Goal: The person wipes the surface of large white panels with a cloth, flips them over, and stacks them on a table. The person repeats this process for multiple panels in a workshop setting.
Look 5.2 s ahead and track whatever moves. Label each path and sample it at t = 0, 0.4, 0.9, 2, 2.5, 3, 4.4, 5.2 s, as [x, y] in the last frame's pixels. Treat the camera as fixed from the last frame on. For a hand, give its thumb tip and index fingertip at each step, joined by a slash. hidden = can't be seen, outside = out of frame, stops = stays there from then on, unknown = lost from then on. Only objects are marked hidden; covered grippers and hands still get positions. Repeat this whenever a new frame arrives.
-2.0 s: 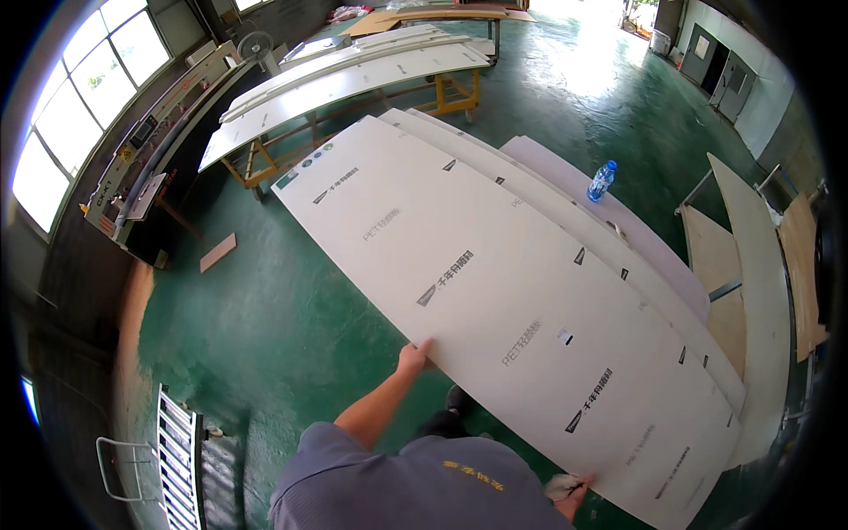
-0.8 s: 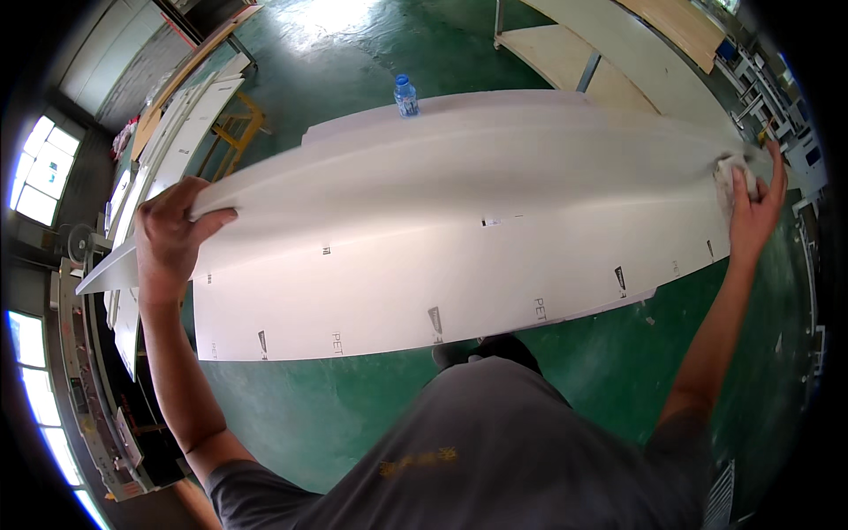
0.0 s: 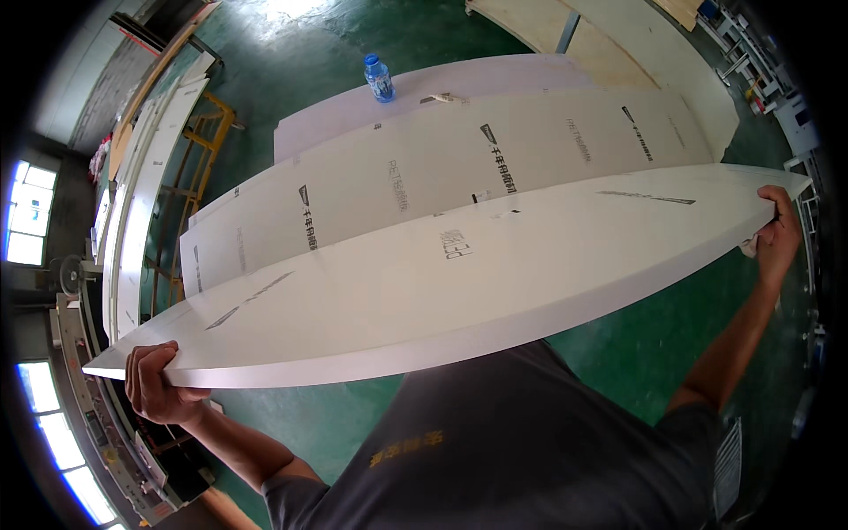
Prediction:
large white panel: [464, 272] [438, 190] [411, 176] [453, 265] stops
white wiping cloth: [751, 245] [737, 156] hidden [398, 163] [524, 112] [483, 119] [292, 197] [427, 139]
left hand: [205, 392]/[163, 350] [129, 267]/[119, 268] [218, 89]/[212, 105] [304, 241]/[289, 225] [299, 245]/[283, 230] [297, 246]/[278, 233] [222, 353]/[207, 350] [232, 345]/[214, 342]
right hand: [761, 210]/[766, 192] [730, 102]/[732, 92] [533, 1]/[558, 9] [397, 180]/[399, 152] [510, 115]/[529, 93] [486, 123]/[504, 97] [289, 212]/[293, 182] [415, 147]/[434, 123]

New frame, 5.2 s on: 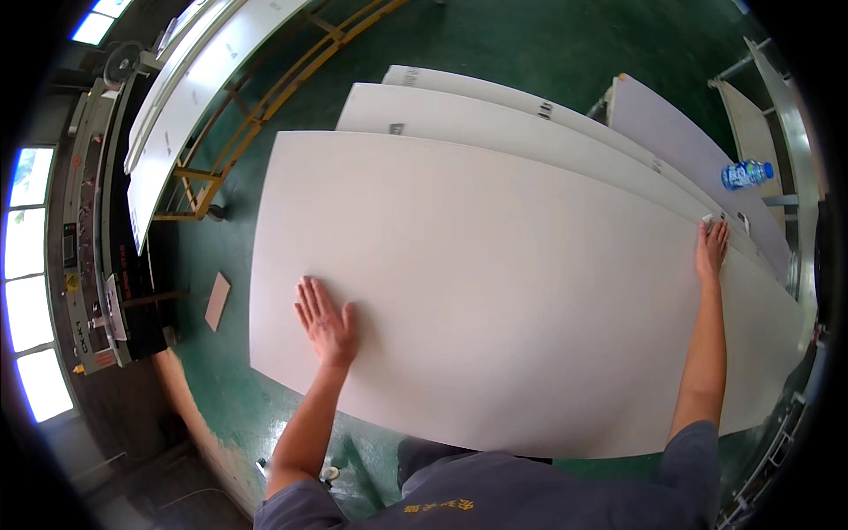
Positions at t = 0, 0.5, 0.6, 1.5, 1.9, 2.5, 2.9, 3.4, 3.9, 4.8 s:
white wiping cloth: [709, 225] [339, 132] [377, 133] [292, 158] [283, 247] [277, 206] [270, 345] [271, 347] [281, 349] [506, 411]
left hand: [352, 302]/[316, 279] [295, 332]/[267, 310] [281, 337]/[263, 323] [289, 346]/[282, 334] [285, 372]/[299, 360] [291, 370]/[302, 361] [278, 382]/[301, 361] [273, 382]/[287, 355] [276, 377]/[285, 357] [300, 336]/[291, 312]
right hand: [699, 222]/[721, 217] [330, 149]/[352, 106] [373, 146]/[396, 105] [281, 207]/[284, 160] [282, 290]/[276, 248] [278, 229]/[272, 184] [282, 364]/[260, 326] [286, 364]/[261, 333] [305, 391]/[278, 359] [480, 443]/[488, 410]

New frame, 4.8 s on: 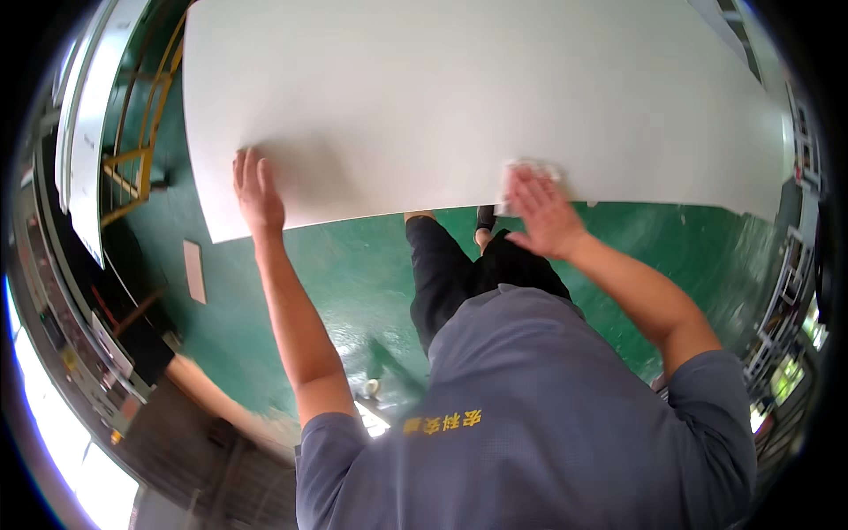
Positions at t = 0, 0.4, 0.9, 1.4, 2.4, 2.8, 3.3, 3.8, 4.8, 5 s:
white wiping cloth: [527, 183] [518, 155] [643, 172] [612, 132] [726, 199] [727, 195] [769, 214] [739, 185] [770, 211] [768, 213]
left hand: [263, 161]/[249, 149] [294, 143]/[256, 127] [465, 70]/[451, 23] [520, 56]/[512, 12] [598, 39]/outside [725, 128]/[729, 103] [728, 131]/[724, 102] [725, 127]/[720, 99] [751, 130]/[752, 109] [752, 134]/[754, 113]
right hand: [511, 236]/[507, 188] [485, 185]/[507, 139] [618, 169]/[647, 155] [599, 140]/[624, 117] [711, 188]/[727, 193] [716, 193]/[728, 187] [765, 205]/[771, 214] [734, 197]/[743, 177] [764, 203]/[771, 206] [764, 207]/[772, 209]

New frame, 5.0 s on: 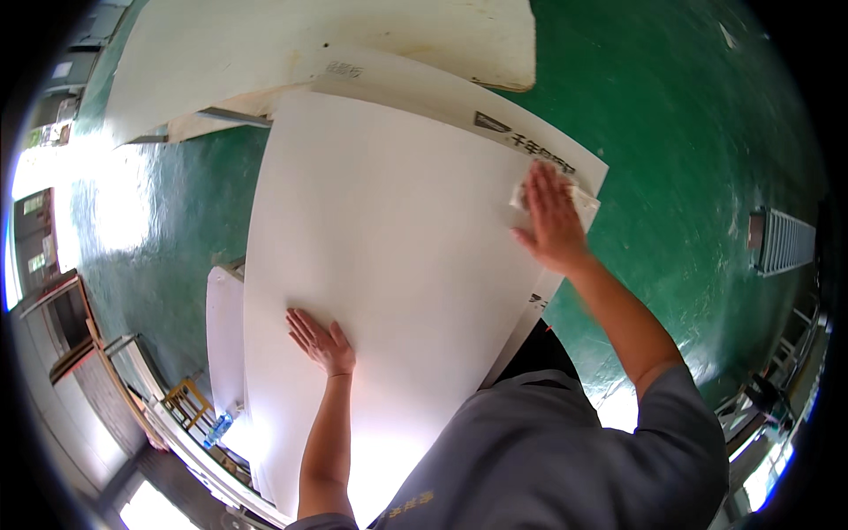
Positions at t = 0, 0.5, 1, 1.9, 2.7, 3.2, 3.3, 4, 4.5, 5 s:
white wiping cloth: [541, 196] [327, 96] [413, 111] [443, 138] [293, 114] [252, 348] [257, 384] [253, 331] [253, 249] [267, 178]
left hand: [333, 320]/[295, 310] [338, 321]/[300, 311] [345, 325]/[306, 315] [343, 328]/[304, 317] [356, 311]/[315, 300] [339, 410]/[308, 414] [328, 433]/[305, 438] [309, 415]/[286, 421] [310, 420]/[288, 425] unknown
right hand: [517, 218]/[537, 166] [319, 129]/[330, 82] [395, 143]/[411, 91] [424, 173]/[435, 117] [287, 142]/[277, 102] [270, 374]/[247, 355] [278, 410]/[253, 391] [257, 340]/[237, 311] [247, 286]/[233, 247] [252, 230]/[243, 192]

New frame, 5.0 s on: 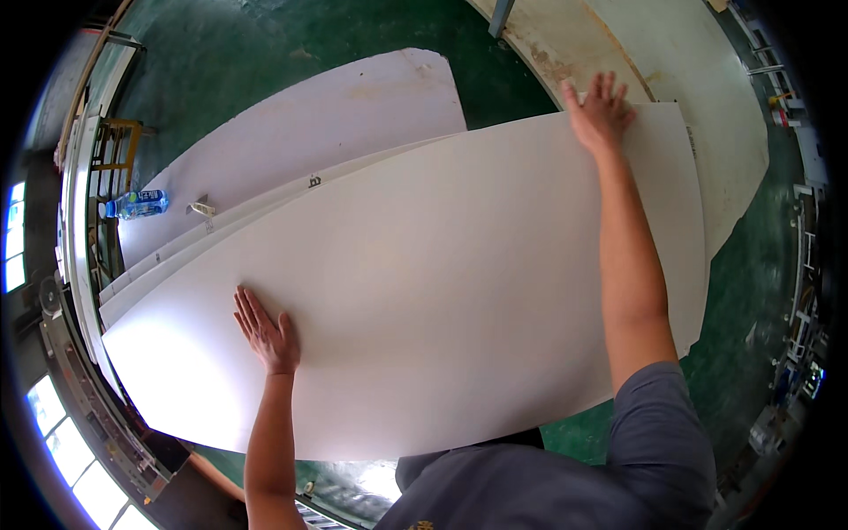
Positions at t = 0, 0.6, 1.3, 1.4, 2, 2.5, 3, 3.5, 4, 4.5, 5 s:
large white panel: [358, 305] [358, 305] [358, 305] [358, 305] [358, 305] [358, 305] [260, 323] [298, 368] [309, 364] [277, 329] [230, 404]
white wiping cloth: [593, 95] [644, 92] [498, 119] [386, 150] [131, 305] [240, 218] [240, 214] [265, 275] [319, 236] [274, 210] [156, 519]
right hand: [537, 93]/[574, 71] [617, 97]/[631, 88] [488, 143]/[502, 101] [385, 177]/[388, 130] [139, 319]/[126, 292] [246, 247]/[233, 204] [241, 226]/[241, 208] [266, 281]/[265, 268] [311, 243]/[330, 227] [247, 225]/[300, 203] outside/[158, 528]

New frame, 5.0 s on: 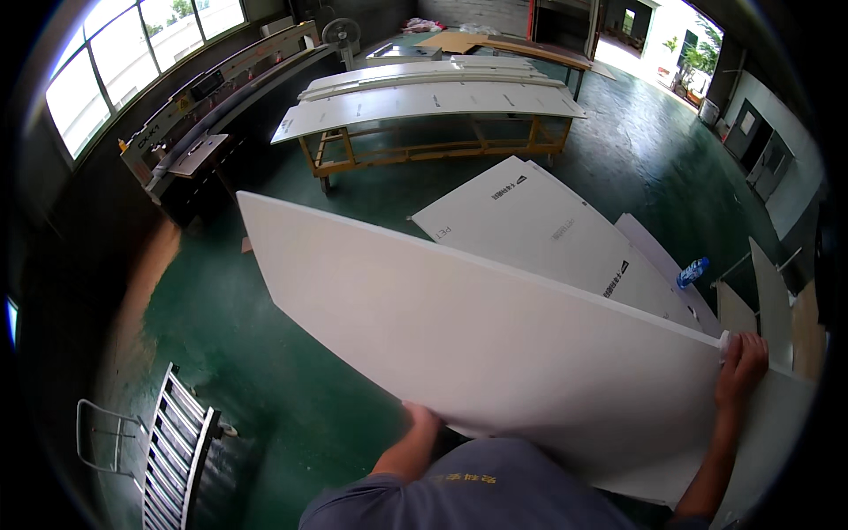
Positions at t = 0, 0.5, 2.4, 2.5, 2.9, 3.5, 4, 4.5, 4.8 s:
large white panel: [523, 364] [420, 373] [403, 201] [412, 183] [410, 142] [406, 145] [411, 158] [454, 169] [451, 165]
white wiping cloth: [726, 343] [669, 193] hidden hidden [467, 60] [477, 80] [516, 86] [511, 149] [507, 143]
left hand: [413, 391]/[430, 382] [336, 329]/[349, 328] [339, 178]/[344, 177] [345, 176]/[349, 176] [359, 159]/[369, 170] [371, 142]/[379, 153] stops
right hand: [741, 336]/[742, 350] [657, 192]/[687, 184] unknown

